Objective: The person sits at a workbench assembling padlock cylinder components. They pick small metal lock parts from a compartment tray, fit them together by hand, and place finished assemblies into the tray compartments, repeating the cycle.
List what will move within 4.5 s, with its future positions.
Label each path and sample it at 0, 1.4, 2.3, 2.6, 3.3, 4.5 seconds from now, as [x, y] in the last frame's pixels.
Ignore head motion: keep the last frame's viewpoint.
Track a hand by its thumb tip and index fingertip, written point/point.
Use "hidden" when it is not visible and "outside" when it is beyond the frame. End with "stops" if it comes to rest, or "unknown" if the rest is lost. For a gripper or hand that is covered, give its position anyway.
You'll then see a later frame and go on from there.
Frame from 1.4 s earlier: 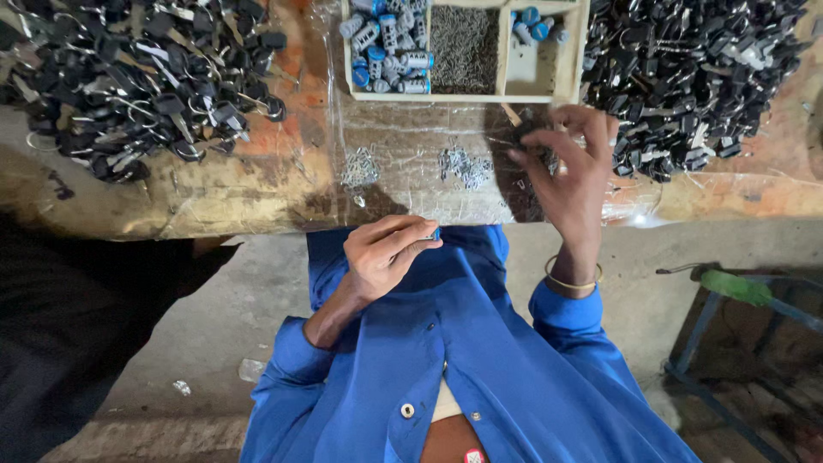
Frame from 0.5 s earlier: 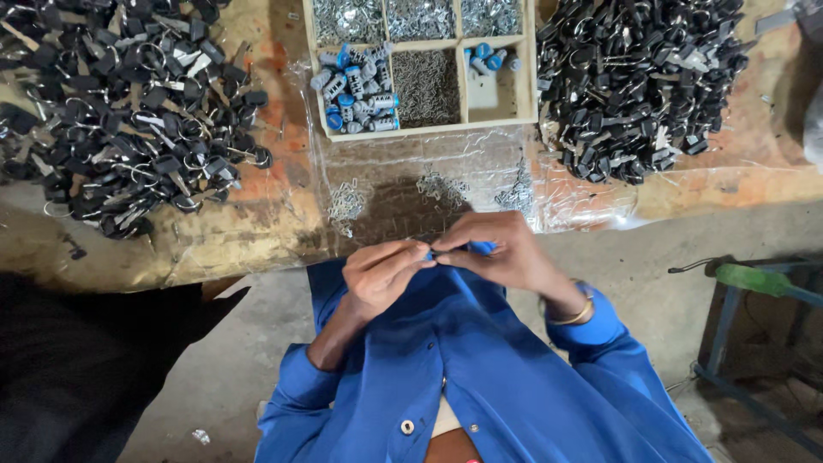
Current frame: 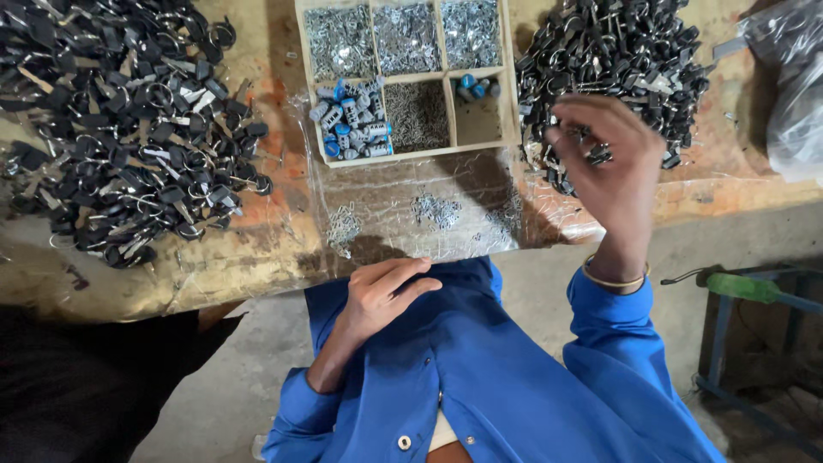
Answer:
black-headed key set: hidden [566, 182] [491, 169] [496, 182] hidden [476, 170]
left hand: [435, 283]/[424, 263] [492, 90]/[508, 76] [408, 129]/[407, 109] [405, 126]/[405, 109] [401, 131]/[399, 112] [402, 132]/[397, 109]
right hand: [557, 133]/[562, 115] [559, 176]/[576, 164] [501, 177]/[508, 160] [504, 173]/[508, 149] [496, 186]/[480, 160] [431, 107]/[438, 95]

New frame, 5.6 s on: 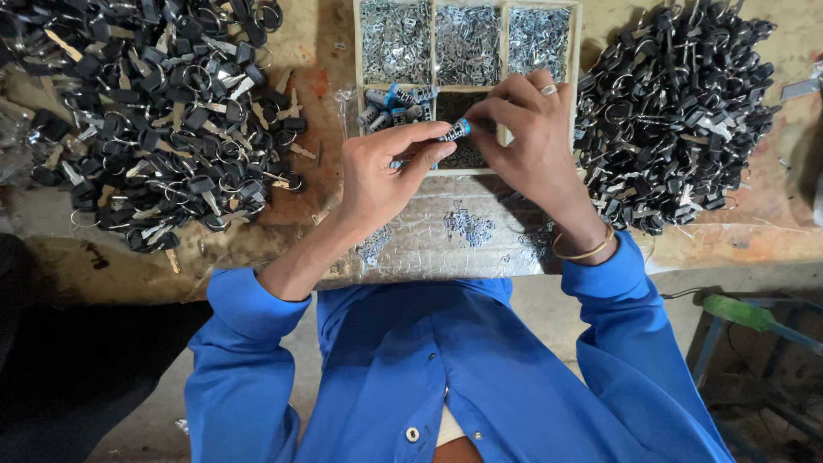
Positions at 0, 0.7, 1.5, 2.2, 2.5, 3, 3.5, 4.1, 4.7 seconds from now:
right hand: [473, 130]/[473, 118] [464, 142]/[456, 129] [463, 139]/[464, 122] [464, 140]/[464, 128] [460, 143]/[463, 130] [464, 141]/[464, 124] [473, 127]/[478, 116] [465, 132]/[465, 120] [472, 140]/[471, 123]

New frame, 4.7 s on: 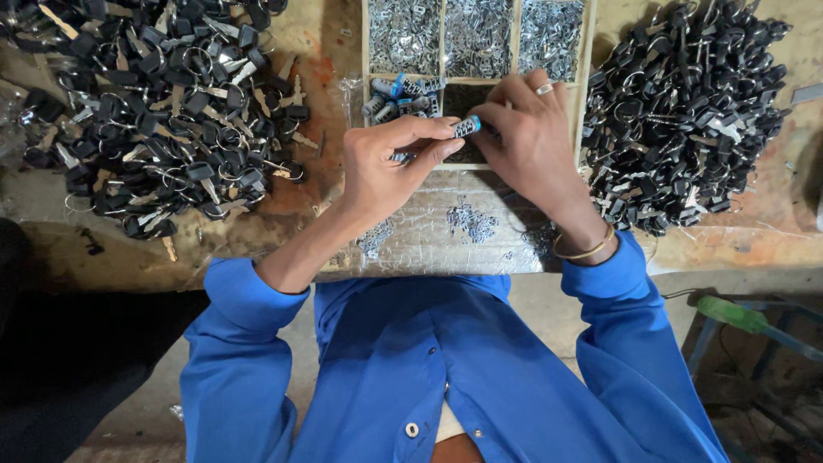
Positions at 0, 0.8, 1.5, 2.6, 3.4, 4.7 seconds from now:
blue-capped lock cylinder: [465, 127] [461, 135] [466, 134] [429, 191] [413, 266] [420, 260]
left hand: [453, 142]/[449, 127] [455, 146]/[451, 131] [455, 146]/[452, 132] [417, 207]/[409, 190] [407, 279]/[404, 260] [416, 274]/[409, 258]
right hand: [477, 135]/[477, 117] [472, 131]/[470, 122] [482, 125]/[475, 117] [470, 256]/[496, 257] [454, 287]/[453, 282] [489, 279]/[509, 256]

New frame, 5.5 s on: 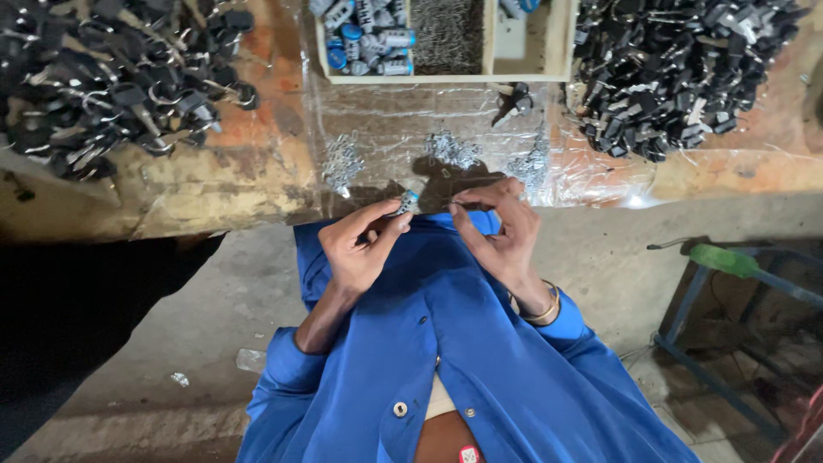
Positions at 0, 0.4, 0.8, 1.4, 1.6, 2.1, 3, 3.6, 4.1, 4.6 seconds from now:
blue-capped lock cylinder: [404, 205] [414, 201] [383, 205] [368, 205] [368, 205] [378, 204] [362, 203] [408, 204] [414, 210] [402, 208]
left hand: [404, 217]/[393, 201] [410, 218]/[402, 198] [381, 222]/[371, 207] [367, 221]/[355, 207] [369, 221]/[359, 206] [379, 220]/[368, 205] [361, 220]/[349, 207] [404, 224]/[396, 202] [406, 226]/[403, 213] [398, 226]/[389, 211]
right hand: [456, 208]/[464, 196] [426, 209]/[433, 192] [400, 205]/[386, 185] [396, 222]/[395, 170] [404, 223]/[389, 201] [395, 213]/[385, 202] [391, 187]/[397, 170] [436, 207]/[437, 199] [422, 219]/[432, 206] [430, 220]/[442, 189]

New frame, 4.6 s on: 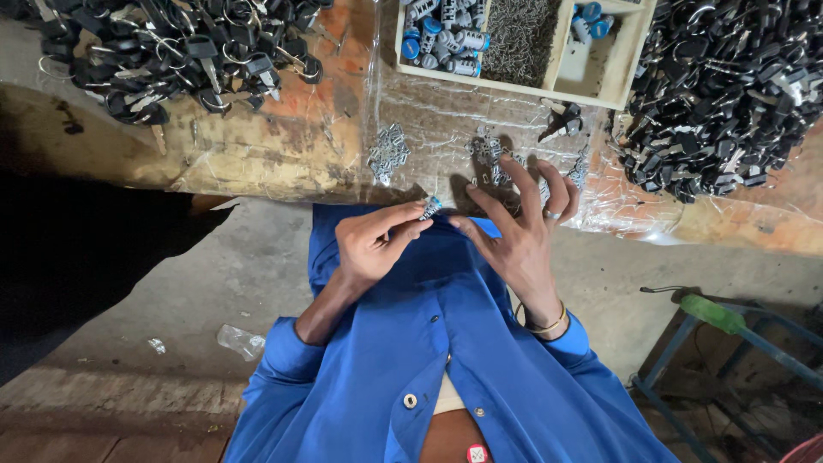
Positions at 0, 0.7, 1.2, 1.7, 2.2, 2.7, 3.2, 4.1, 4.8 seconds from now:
blue-capped lock cylinder: [430, 207] [424, 201] [425, 200] [429, 200] [432, 201] [377, 200] [382, 202] [416, 202] [424, 223]
left hand: [422, 224]/[417, 207] [415, 220]/[410, 203] [417, 217]/[412, 201] [421, 216]/[417, 198] [420, 218]/[420, 199] [374, 216]/[364, 203] [380, 218]/[371, 204] [413, 220]/[405, 202] [415, 236]/[413, 221]
right hand: [455, 223]/[473, 194] [474, 213]/[480, 210] [435, 150]/[437, 117] [466, 179]/[467, 168] [438, 212]/[446, 190] [406, 213]/[416, 177] [405, 213]/[423, 173] [433, 212]/[430, 202] [420, 239]/[428, 215]

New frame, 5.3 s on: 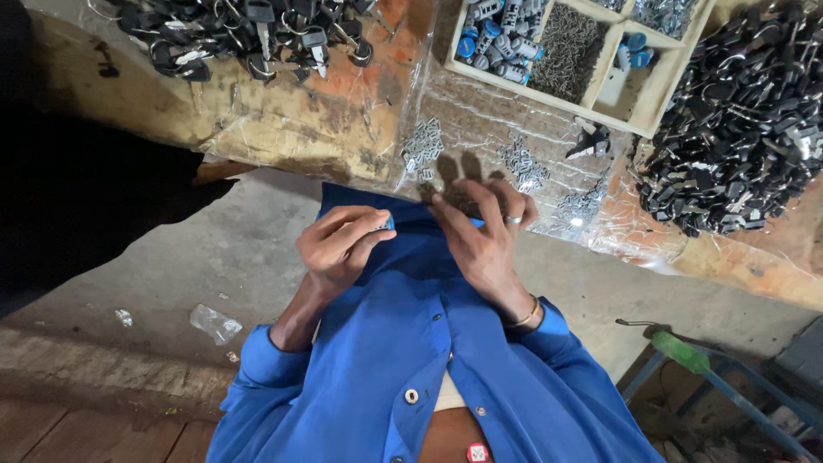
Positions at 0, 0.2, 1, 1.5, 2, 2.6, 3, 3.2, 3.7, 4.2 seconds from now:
blue-capped lock cylinder: [385, 224] [382, 229] [431, 231] [438, 223] [433, 219] hidden hidden hidden hidden hidden
black-headed key set: [592, 140] [592, 140] [607, 154] [572, 220] [492, 219] hidden hidden hidden hidden hidden
left hand: [388, 228]/[382, 213] [385, 232]/[376, 219] [434, 241]/[432, 221] [434, 225]/[438, 211] [429, 218]/[433, 206] [454, 262]/[449, 240] [453, 245]/[456, 219] [482, 197]/[489, 180] [594, 88]/[605, 62] [598, 65]/[607, 62]
right hand: [438, 213]/[436, 199] [421, 219]/[420, 209] [578, 171]/[599, 147] [537, 220]/[541, 205] [470, 224]/[480, 211] [701, 125]/[710, 109] [644, 147]/[682, 110] [643, 153]/[664, 126] [642, 151]/[651, 145] [650, 160]/[661, 150]

